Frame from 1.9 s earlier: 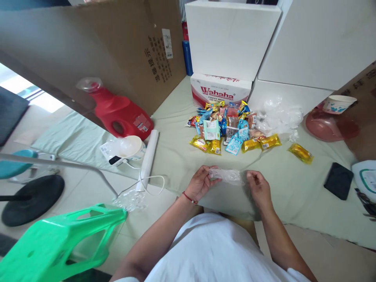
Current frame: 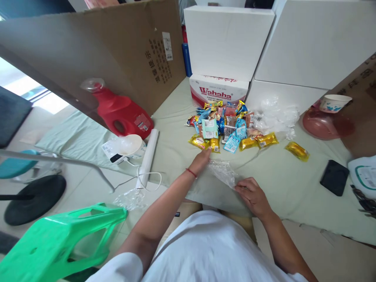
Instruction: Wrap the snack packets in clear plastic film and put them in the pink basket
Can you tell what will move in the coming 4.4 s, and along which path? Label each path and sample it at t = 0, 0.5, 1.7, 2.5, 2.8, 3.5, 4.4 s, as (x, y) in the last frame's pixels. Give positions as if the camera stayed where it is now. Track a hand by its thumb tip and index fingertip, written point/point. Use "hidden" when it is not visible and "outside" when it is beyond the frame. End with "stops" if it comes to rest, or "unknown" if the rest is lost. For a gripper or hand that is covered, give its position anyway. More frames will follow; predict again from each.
clear plastic film sheet: (223, 172) (226, 181) (208, 163) (231, 177) (222, 183) (223, 188) (243, 181)
left hand: (214, 150)/(212, 153) (222, 163)/(217, 165) (186, 159)/(186, 163) (218, 175)/(215, 182) (200, 160)/(201, 171) (196, 163)/(197, 175) (218, 174)/(219, 164)
right hand: (239, 190)/(230, 191) (245, 197)/(238, 196) (227, 169)/(223, 169) (243, 194)/(236, 193) (253, 206)/(248, 200) (245, 175)/(246, 180) unknown

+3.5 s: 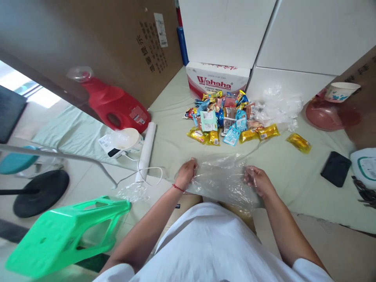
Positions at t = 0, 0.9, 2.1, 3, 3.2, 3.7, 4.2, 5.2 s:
clear plastic film sheet: (222, 180) (242, 174) (236, 172) (248, 165) (249, 166) (245, 173) (236, 173) (236, 175)
light blue snack packet: (232, 136) (232, 136) (232, 136) (232, 136) (232, 136) (232, 136) (232, 136) (239, 128)
left hand: (195, 156)/(196, 168) (218, 167)/(219, 157) (208, 171)/(207, 160) (221, 154)/(218, 153) (222, 150)/(222, 149) (228, 154)/(228, 150) (223, 160)/(224, 150) (222, 161)/(222, 149)

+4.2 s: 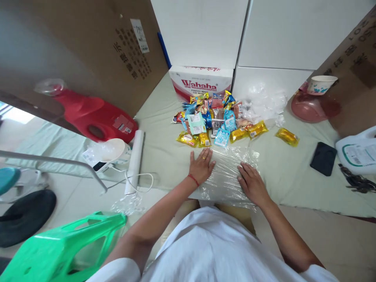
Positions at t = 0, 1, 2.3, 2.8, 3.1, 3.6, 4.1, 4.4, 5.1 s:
light blue snack packet: (222, 137) (228, 128) (231, 125) (228, 122) (228, 145) (243, 162) (226, 167) (224, 168) (222, 170)
light blue snack packet: (230, 121) (230, 121) (229, 117) (228, 118) (220, 146) (216, 172) stops
right hand: (239, 178)/(236, 168) (234, 127)/(231, 123) (238, 127)/(233, 126) (236, 124)/(233, 122) (233, 147)/(229, 148) (242, 162)/(244, 163) (229, 168)/(232, 155) (223, 179)/(218, 162) (223, 179)/(215, 163)

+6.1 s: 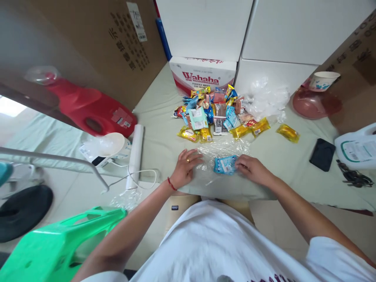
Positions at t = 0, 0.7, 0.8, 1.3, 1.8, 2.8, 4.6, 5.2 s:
clear plastic film sheet: (223, 163) (225, 160) (224, 159) (224, 162) (222, 164) (227, 166) (306, 100) (302, 107)
light blue snack packet: (226, 164) (226, 164) (226, 164) (228, 164) (223, 162) (226, 165) (305, 100) (302, 107)
left hand: (191, 172)/(204, 162) (187, 154)/(183, 148) (190, 157)/(193, 151) (216, 169)/(226, 166) unknown
right hand: (237, 166)/(235, 169) (242, 149)/(240, 150) (233, 144)/(234, 140) (226, 154)/(220, 155) (221, 179)/(213, 171) (237, 166)/(232, 163) (306, 89)/(308, 93) (263, 104)/(265, 106)

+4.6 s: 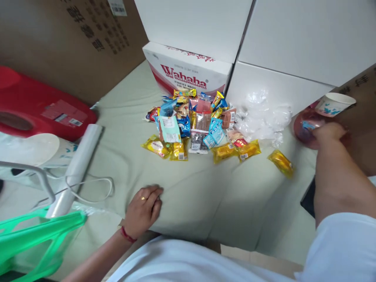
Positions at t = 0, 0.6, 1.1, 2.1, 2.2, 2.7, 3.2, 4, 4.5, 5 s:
clear plastic film sheet: (311, 127) (307, 140) stops
light blue snack packet: (310, 126) (307, 140) stops
clear plastic film sheet: hidden (265, 127) (183, 199) (181, 201) (180, 206) (175, 205) (171, 216) (178, 211) (183, 204) (171, 214)
left hand: (158, 198)/(164, 192) (156, 201)/(162, 198) (169, 201)/(175, 199) (173, 211)/(176, 201) (176, 206)/(177, 201) (160, 197)/(164, 200) (152, 200)/(155, 204) (150, 216)/(158, 212) (129, 207)/(139, 203) (158, 193)/(162, 199)
right hand: (314, 114)/(316, 119) (256, 130)/(259, 131) (187, 203)/(194, 194) (180, 204)/(186, 199) (178, 205)/(184, 201) (196, 210)/(202, 202) (184, 210)/(192, 207) (197, 199)/(208, 195) (221, 192)/(229, 185) (174, 210)/(174, 205)

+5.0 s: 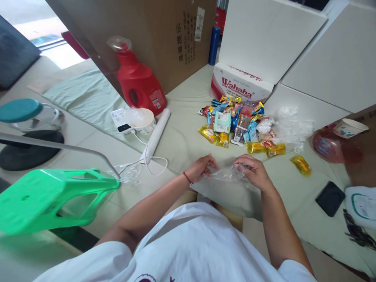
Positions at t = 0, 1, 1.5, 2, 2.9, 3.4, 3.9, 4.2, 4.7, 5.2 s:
clear plastic film sheet: (228, 172) (266, 189) (246, 175) (233, 171) (237, 178) (241, 183) (235, 177) (232, 179) (237, 175) (238, 174)
left hand: (218, 159)/(216, 165) (234, 172)/(233, 171) (222, 169)/(216, 169) (209, 162)/(205, 167) (210, 166)/(207, 164) (225, 169)/(228, 168) (212, 156)/(215, 147) (212, 156)/(214, 148) (224, 157)/(229, 153) (219, 160)/(222, 154)
right hand: (236, 166)/(233, 165) (271, 164)/(266, 165) (262, 165)/(263, 164) (261, 160)/(257, 157) (217, 195)/(211, 191) (212, 202)/(206, 198) (225, 220)/(218, 214) (230, 173)/(224, 169) (218, 164)/(215, 154) (225, 190)/(229, 189)

